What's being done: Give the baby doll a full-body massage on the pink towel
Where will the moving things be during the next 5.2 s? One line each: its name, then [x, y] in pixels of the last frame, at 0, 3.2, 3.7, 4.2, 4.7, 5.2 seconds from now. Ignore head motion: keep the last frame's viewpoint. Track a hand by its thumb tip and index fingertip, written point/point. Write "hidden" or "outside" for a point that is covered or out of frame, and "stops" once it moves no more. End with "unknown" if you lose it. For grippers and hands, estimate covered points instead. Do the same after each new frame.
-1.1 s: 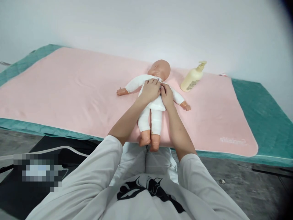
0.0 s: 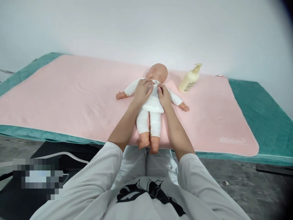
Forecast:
baby doll with white cloth body: [152, 100] [180, 134] [187, 166] [196, 211] [186, 219] [184, 217]
left hand: [152, 86]/[155, 85] [227, 171]/[229, 135] [152, 155]/[161, 137] [153, 168]/[166, 165] [146, 186]/[162, 188] [146, 186]/[164, 187]

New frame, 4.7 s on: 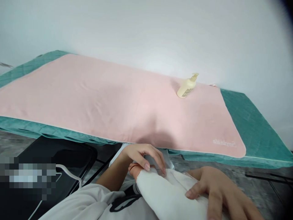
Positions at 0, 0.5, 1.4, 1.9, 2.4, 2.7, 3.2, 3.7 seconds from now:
left hand: [150, 174]/[163, 177] [150, 175]/[166, 177] [154, 166]/[169, 169] [155, 166]/[169, 169] [154, 171]/[168, 177] [152, 160]/[168, 176] [149, 165]/[169, 173] [150, 165]/[168, 172]
right hand: [221, 169]/[197, 135] [212, 166]/[196, 138] outside outside/[228, 206] [238, 200]/[213, 172] outside outside/[230, 213] outside/[237, 217]

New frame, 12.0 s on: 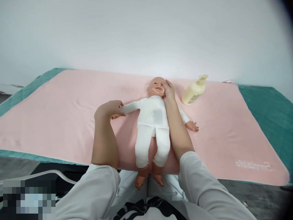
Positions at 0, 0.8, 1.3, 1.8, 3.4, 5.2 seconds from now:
left hand: [126, 112]/[124, 106] [155, 81]/[152, 77] [152, 81]/[151, 78] [153, 78]/[153, 79] [154, 79]/[153, 78] [154, 80]/[153, 78]

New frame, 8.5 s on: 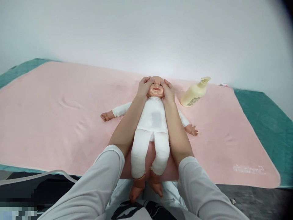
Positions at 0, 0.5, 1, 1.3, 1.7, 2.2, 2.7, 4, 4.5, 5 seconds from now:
left hand: [153, 79]/[152, 78] [150, 81]/[152, 77] [152, 77]/[152, 78] [154, 80]/[151, 77] [153, 80]/[152, 77] [152, 80]/[151, 76] [150, 78]/[150, 83] [156, 93]/[148, 79] [156, 91]/[148, 79] [153, 89]/[147, 80]
right hand: [161, 81]/[162, 78] [164, 80]/[164, 78] [163, 79]/[162, 78] [161, 81]/[163, 79] [162, 81]/[163, 79] [164, 81]/[164, 79] [165, 78]/[159, 80] [155, 92]/[163, 83] [158, 91]/[164, 83] [163, 89]/[164, 83]

